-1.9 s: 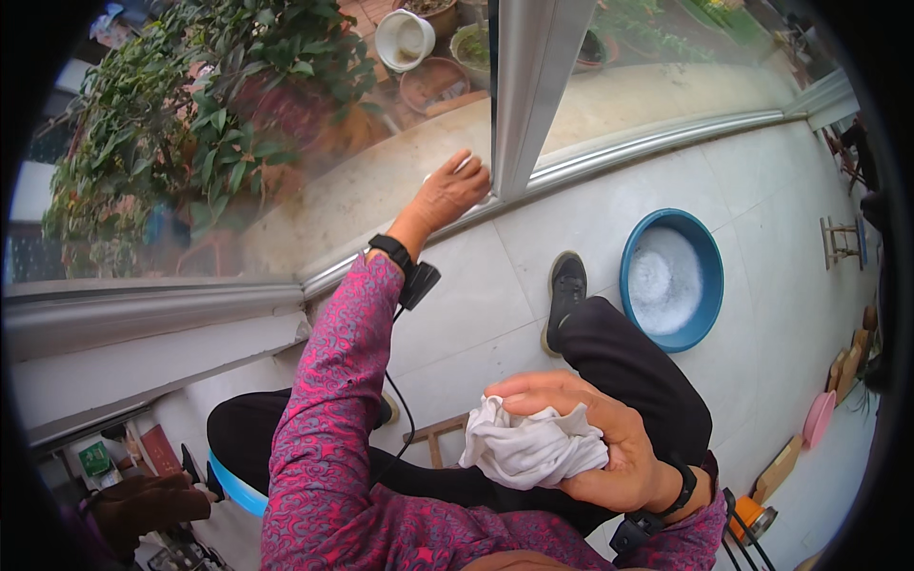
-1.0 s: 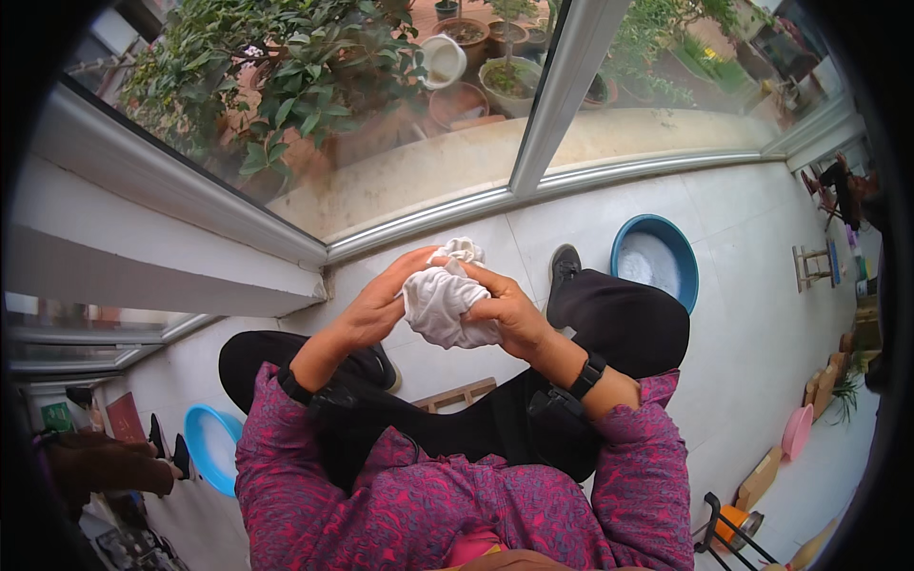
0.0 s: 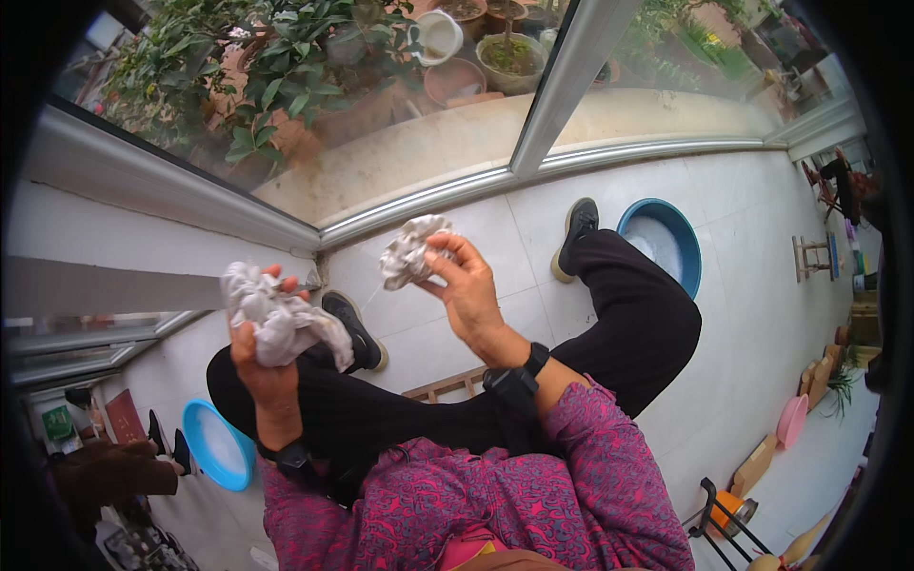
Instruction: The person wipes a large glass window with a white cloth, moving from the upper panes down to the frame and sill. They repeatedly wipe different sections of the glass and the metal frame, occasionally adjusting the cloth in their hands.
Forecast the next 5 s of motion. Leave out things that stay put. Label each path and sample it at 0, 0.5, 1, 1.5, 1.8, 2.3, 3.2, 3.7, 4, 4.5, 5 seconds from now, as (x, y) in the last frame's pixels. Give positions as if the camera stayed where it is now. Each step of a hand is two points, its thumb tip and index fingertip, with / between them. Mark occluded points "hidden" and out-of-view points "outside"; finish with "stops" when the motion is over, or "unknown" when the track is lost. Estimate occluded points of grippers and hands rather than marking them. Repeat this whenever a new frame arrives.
small white cloth: (413, 250) (493, 203) (499, 181) (541, 72) outside (497, 169) (491, 32) (481, 178) (471, 189) (410, 75) (451, 193)
large white cloth: (281, 318) (218, 304) (222, 304) (226, 306) (225, 304) (221, 309) (217, 317) (214, 321) (214, 323) (213, 328) (205, 339)
left hand: (238, 328)/(247, 267) (179, 310)/(202, 254) (188, 306)/(203, 259) (188, 317)/(211, 259) (188, 312)/(211, 259) (189, 313)/(203, 264) (179, 331)/(200, 272) (184, 334)/(193, 278) (191, 342)/(193, 284) (180, 347)/(199, 292) (178, 357)/(183, 301)
right hand: (430, 254)/(427, 237) (497, 199)/(500, 197) (506, 177)/(507, 175) (551, 63)/(550, 62) outside (498, 166)/(514, 165) (491, 31)/(519, 20) (479, 180)/(497, 174) (471, 185)/(487, 183) (404, 71)/(436, 53) (450, 188)/(468, 181)

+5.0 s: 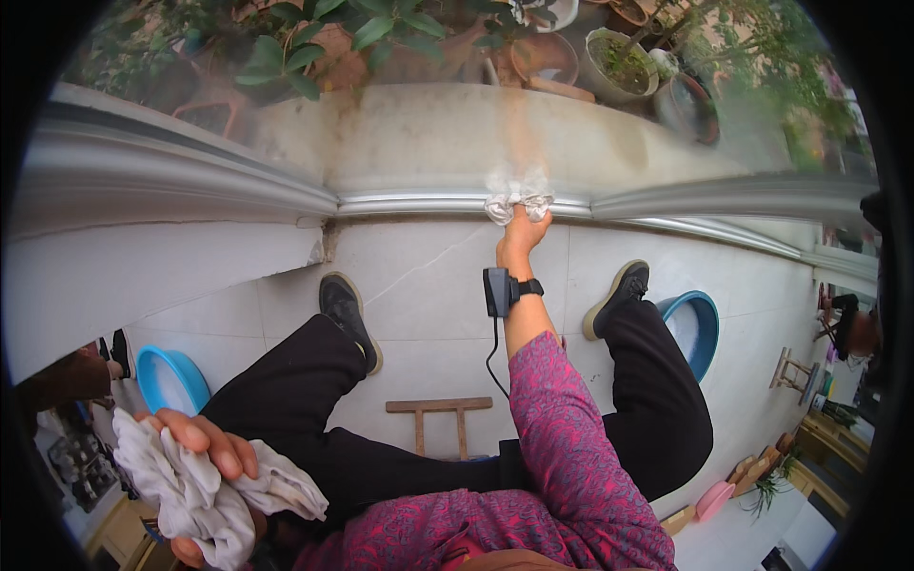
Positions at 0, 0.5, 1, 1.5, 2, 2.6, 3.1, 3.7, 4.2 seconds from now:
small white cloth: (517, 206) (517, 190) (553, 150) (473, 202) (459, 147) (436, 193) (479, 194) (522, 173) (421, 201)
large white cloth: (207, 492) (219, 502) (202, 474) (196, 491) (197, 488) (188, 510) (194, 519) (195, 526) (183, 492)
left hand: (191, 548)/(147, 397) (208, 566)/(160, 408) (176, 531)/(153, 384) (186, 551)/(143, 400) (182, 550)/(158, 401) (181, 564)/(135, 436) outside/(138, 450) outside/(140, 456) (174, 554)/(127, 442)
right hand: (520, 201)/(542, 198) (526, 184)/(543, 177) (553, 147)/(590, 139) (473, 201)/(490, 200) (479, 135)/(505, 126) (433, 188)/(457, 185) (491, 184)/(504, 178) (520, 169)/(551, 160) (414, 201)/(428, 192)

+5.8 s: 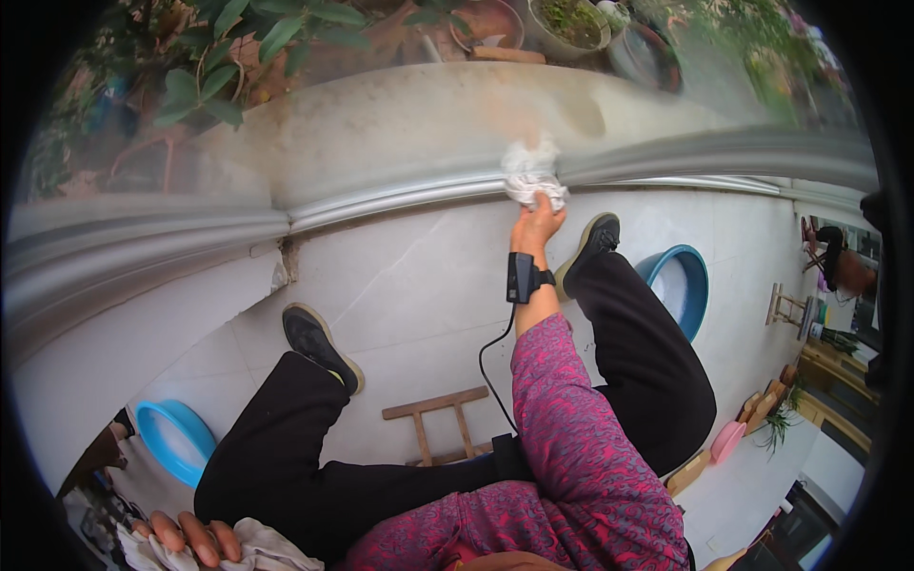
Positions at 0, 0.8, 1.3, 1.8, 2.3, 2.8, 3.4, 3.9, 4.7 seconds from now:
small white cloth: (534, 187) (443, 190) (493, 195) (322, 218) (399, 205) (491, 186) (440, 206) (398, 239) (339, 472)
large white cloth: (228, 551) (223, 556) (203, 567) (199, 568) (203, 566) (207, 564) outside (253, 550) (303, 544)
left hand: outside/(138, 532) outside/(136, 508) outside/(136, 519) outside/(139, 532) outside/(135, 525) outside/(137, 526) outside/(136, 527) outside/(210, 467) outside/(274, 478)
right hand: (538, 190)/(557, 191) (431, 190)/(451, 188) (485, 191)/(503, 191) (309, 220)/(329, 211) (406, 197)/(415, 192) (484, 180)/(503, 181) (444, 195)/(450, 183) (453, 206)/(413, 188) (340, 484)/(322, 454)

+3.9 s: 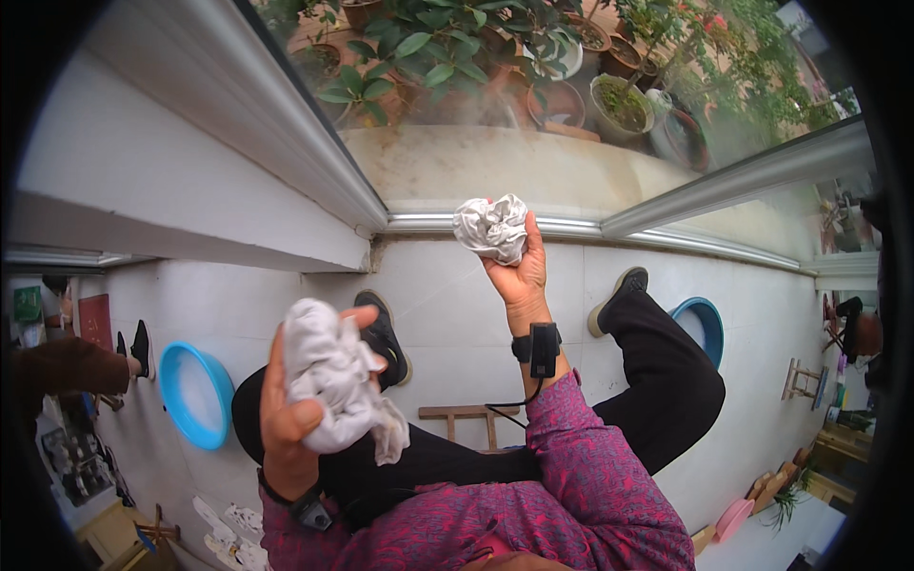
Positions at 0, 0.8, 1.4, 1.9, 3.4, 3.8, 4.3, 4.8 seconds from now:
small white cloth: (491, 228) (460, 306) (550, 242) (511, 236) (536, 237) (497, 233) (550, 236) (433, 234)
large white cloth: (337, 381) (396, 377) (330, 339) (296, 362) (302, 360) (300, 352) (297, 363) (296, 367)
left hand: (312, 408)/(328, 308) (387, 398)/(403, 306) (327, 359)/(332, 292) (269, 399)/(287, 324) (274, 408)/(289, 309) (263, 335)/(273, 327) (260, 322)/(268, 328) (269, 409)/(275, 307)
right hand: (534, 210)/(507, 199) (452, 324)/(458, 282) (548, 243)/(556, 230) (510, 237)/(520, 226) (535, 240)/(540, 228) (493, 237)/(498, 227) (548, 237)/(552, 229) (443, 236)/(445, 228)

